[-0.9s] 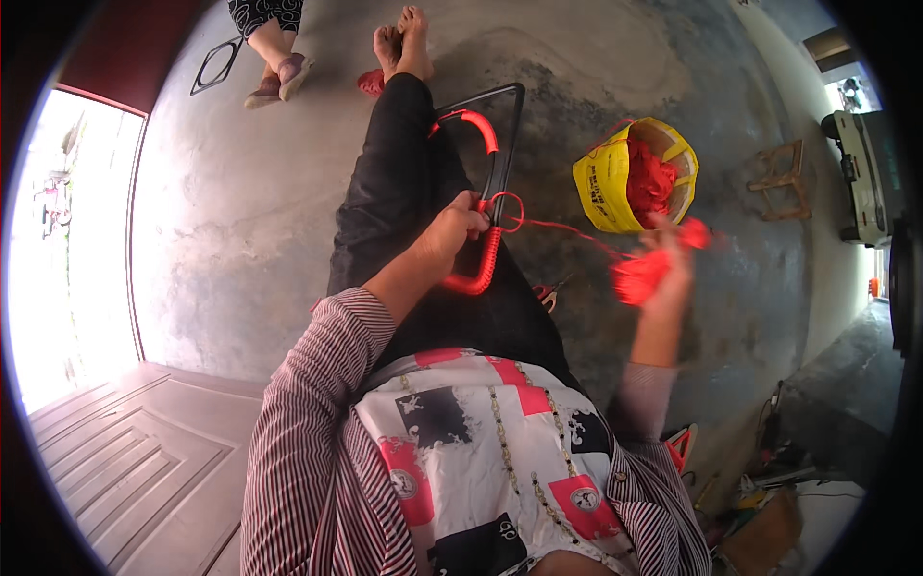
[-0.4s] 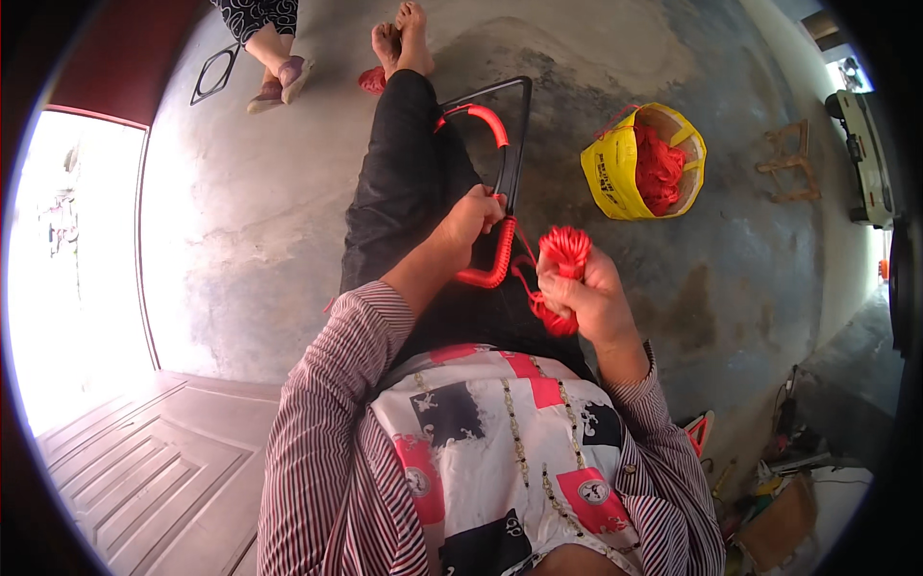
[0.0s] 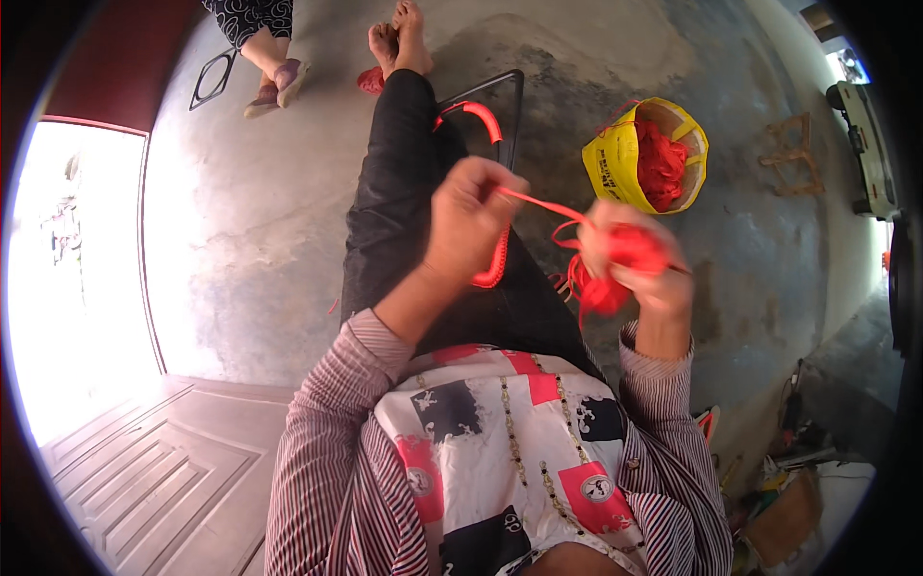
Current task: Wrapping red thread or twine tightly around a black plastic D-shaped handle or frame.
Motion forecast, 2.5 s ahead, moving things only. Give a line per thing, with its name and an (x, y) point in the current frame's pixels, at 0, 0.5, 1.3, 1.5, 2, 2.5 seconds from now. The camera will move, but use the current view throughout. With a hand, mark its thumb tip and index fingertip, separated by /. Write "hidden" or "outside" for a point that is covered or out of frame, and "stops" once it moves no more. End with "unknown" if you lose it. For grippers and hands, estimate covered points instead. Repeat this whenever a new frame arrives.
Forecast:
red twine bundle: (620, 264) (481, 215) (739, 273) (573, 275) (474, 235) (655, 222)
left hand: (516, 190)/(513, 185) (469, 172)/(464, 179) (493, 192)/(488, 187) (553, 270)/(554, 239) (457, 227)/(471, 210) (496, 212)/(503, 199)
right hand: (619, 277)/(603, 248) (515, 223)/(522, 195) (755, 265)/(745, 258) (591, 259)/(566, 254) (507, 230)/(507, 214) (712, 235)/(705, 212)

